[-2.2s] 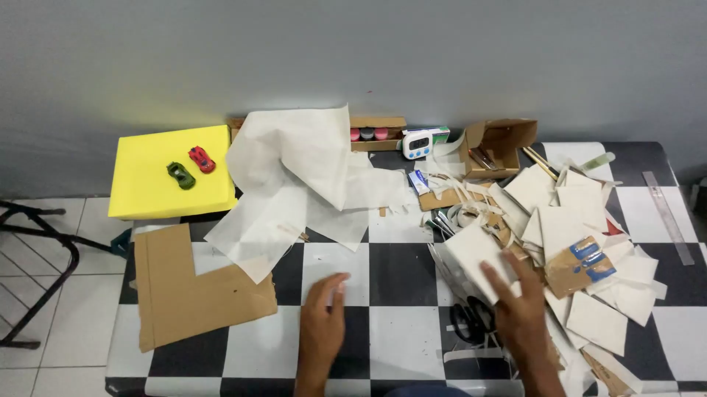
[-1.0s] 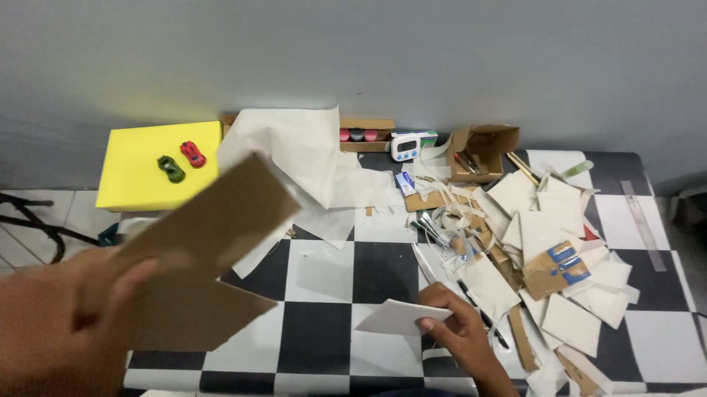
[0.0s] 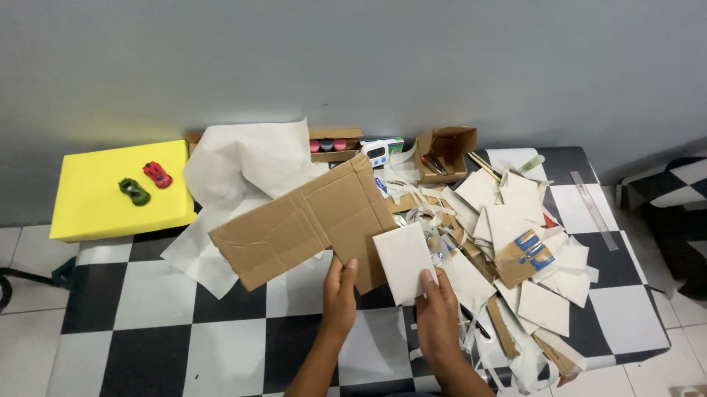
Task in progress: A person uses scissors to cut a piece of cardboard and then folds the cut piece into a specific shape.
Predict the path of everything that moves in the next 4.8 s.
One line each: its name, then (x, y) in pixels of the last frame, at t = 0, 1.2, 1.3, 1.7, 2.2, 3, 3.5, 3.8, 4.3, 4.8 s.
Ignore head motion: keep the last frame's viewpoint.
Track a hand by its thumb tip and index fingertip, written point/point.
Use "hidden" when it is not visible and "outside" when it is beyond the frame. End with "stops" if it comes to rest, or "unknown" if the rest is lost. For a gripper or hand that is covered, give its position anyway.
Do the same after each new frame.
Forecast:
L-shaped brown cardboard sheet: (318, 221) (315, 230) (316, 229) (319, 229) (319, 233) (314, 232) (298, 223) (283, 208) (290, 210) (290, 213)
white square card: (405, 262) (351, 277) (352, 277) (352, 279) (352, 282) (346, 277) (334, 268) (332, 257) (338, 263) (339, 266)
black-handled scissors: (420, 293) (420, 293) (420, 293) (420, 293) (420, 293) (425, 295) (430, 305) (403, 319) (397, 305) (397, 305)
left hand: (353, 263)/(362, 254) (340, 274)/(345, 259) (339, 273)/(345, 259) (341, 274)/(346, 261) (339, 275)/(345, 261) (333, 274)/(331, 259) (318, 266)/(314, 246) (316, 259)/(311, 240) (322, 265)/(312, 242) (323, 268)/(315, 248)
right hand: (426, 274)/(421, 270) (343, 312)/(348, 277) (342, 313)/(346, 276) (341, 316)/(347, 276) (342, 316)/(345, 279) (428, 324)/(436, 295) (426, 341)/(425, 307) (410, 350)/(392, 320) (403, 342)/(379, 308) (399, 336)/(379, 305)

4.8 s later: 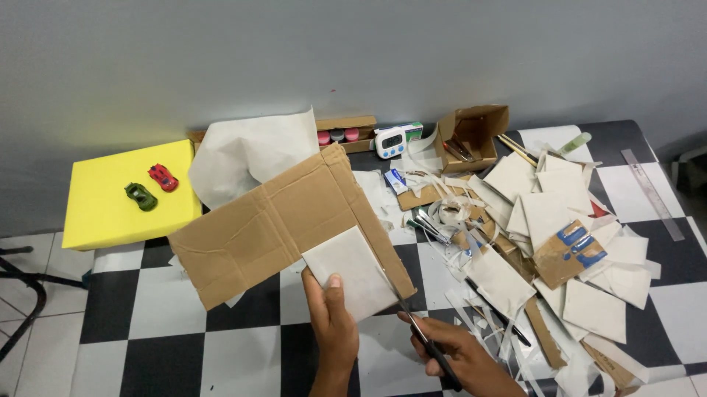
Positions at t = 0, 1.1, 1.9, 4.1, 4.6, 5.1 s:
L-shaped brown cardboard sheet: (289, 221) (297, 215) (299, 221) hidden (312, 248) (300, 256)
white square card: (350, 275) (352, 276) (359, 283) (533, 240) stops
black-handled scissors: (415, 326) (409, 312) (406, 312) hidden (397, 317) (407, 328)
left hand: (333, 278)/(324, 255) (338, 269)/(329, 250) (341, 278)/(339, 264) (488, 308)/(484, 273) (330, 287)/(339, 275) (356, 283)/(340, 268)
right hand: (421, 354)/(399, 315) (408, 341)/(394, 303) (402, 338)/(403, 334) unknown

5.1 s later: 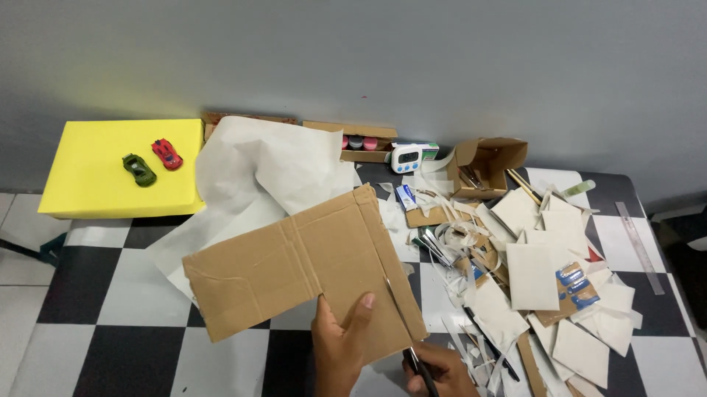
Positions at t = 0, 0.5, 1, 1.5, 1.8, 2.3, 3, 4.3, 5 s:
L-shaped brown cardboard sheet: (312, 259) (316, 253) (325, 261) (321, 258) (323, 258) (328, 259) (325, 259) (371, 304) (370, 303)
black-handled scissors: (411, 348) (416, 347) (423, 353) (419, 348) (420, 349) (422, 347) (421, 344) (491, 282) (411, 329)
left hand: (369, 295)/(348, 277) (379, 296)/(355, 279) (389, 302)/(364, 285) (382, 301)/(360, 284) (382, 305)/(361, 284) (386, 305)/(365, 290) (384, 304)/(364, 285) (354, 312)/(338, 294) (358, 306)/(334, 286)
right hand: (408, 374)/(402, 371) (417, 369)/(402, 371) (408, 368)/(397, 344) (402, 365)/(406, 364) (404, 366)/(414, 369) (399, 366)/(426, 370) (400, 360)/(413, 364) (457, 296)/(464, 276) (417, 366)/(384, 329)

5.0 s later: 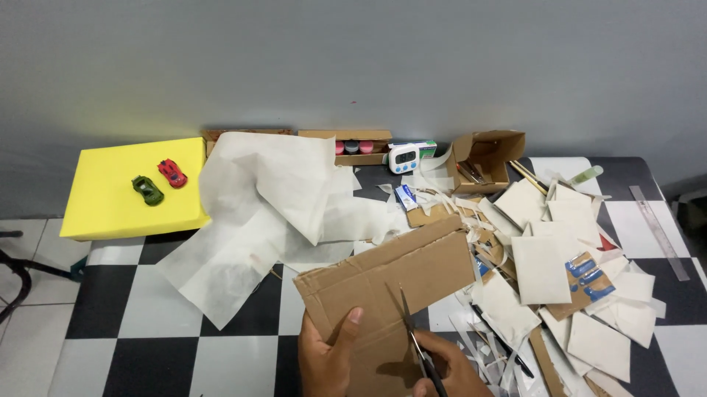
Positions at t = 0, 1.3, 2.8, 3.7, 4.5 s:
left hand: (357, 312)/(335, 293) (363, 326)/(354, 308) (366, 313)/(352, 297) (371, 321)/(359, 309) (373, 323)/(355, 309)
right hand: (415, 370)/(387, 332) (409, 377)/(378, 343) (407, 358)/(396, 335) (408, 354)/(397, 332) (401, 357)/(388, 336)

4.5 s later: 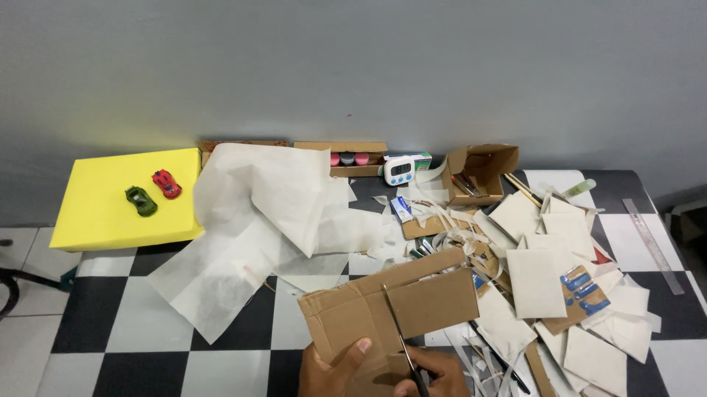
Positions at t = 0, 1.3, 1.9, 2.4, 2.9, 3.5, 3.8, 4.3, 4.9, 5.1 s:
L-shaped brown cardboard sheet: (367, 325) (336, 347) (266, 321) (262, 321) (262, 321) (262, 321) (262, 321) (262, 321) (261, 295) (281, 290)
black-handled scissors: (403, 347) (404, 351) (453, 332) (464, 336) (422, 328) (394, 287) stops
small cardboard rectangle with blue letters: (435, 302) (391, 302) (391, 302) (400, 300) (363, 343) (395, 372) (387, 362) (387, 348) (423, 334) (425, 324)
left hand: (367, 339)/(349, 325) (328, 340)/(325, 328) (241, 314)/(192, 292) (400, 309)/(386, 265) (334, 297)/(342, 282) (374, 336)/(376, 312) (393, 362)/(387, 338) (362, 335)/(360, 300) (240, 351)/(238, 317) (259, 337)/(259, 304)
right hand: (394, 376)/(382, 352) (403, 391)/(386, 344) (447, 366)/(451, 309) (475, 369)/(474, 329) (430, 345)/(432, 326) (408, 346)/(404, 315) (407, 337)/(402, 308) (409, 321)/(399, 299) (440, 308)/(437, 286) (441, 309)/(443, 282)

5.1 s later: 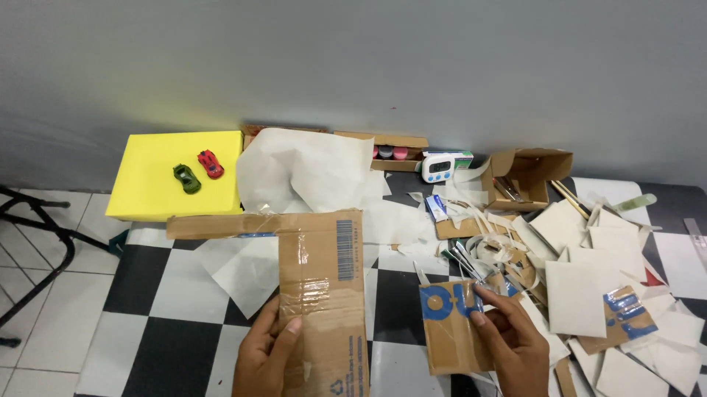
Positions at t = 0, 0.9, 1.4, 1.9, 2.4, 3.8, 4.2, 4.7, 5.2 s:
L-shaped brown cardboard sheet: (318, 278) (284, 285) (283, 293) stops
small cardboard rectangle with blue letters: (456, 328) (450, 339) (427, 341) (410, 313) (441, 352) (420, 305) (421, 300) (426, 310) (416, 306)
left hand: (295, 320)/(295, 288) (332, 320)/(311, 285) (380, 301)/(430, 279) (350, 286)/(394, 251) (389, 332)/(408, 282) (413, 353)/(396, 285) (378, 324)/(416, 300) (407, 356)/(453, 319) (405, 366)/(442, 306)
right hand: (476, 315)/(479, 287) (468, 325)/(479, 287) (449, 330)/(456, 291) (436, 345)/(435, 310) (474, 320)/(483, 303) (422, 367)/(438, 327) (428, 365)/(429, 343) (418, 380)/(431, 365) (416, 387)/(422, 368)

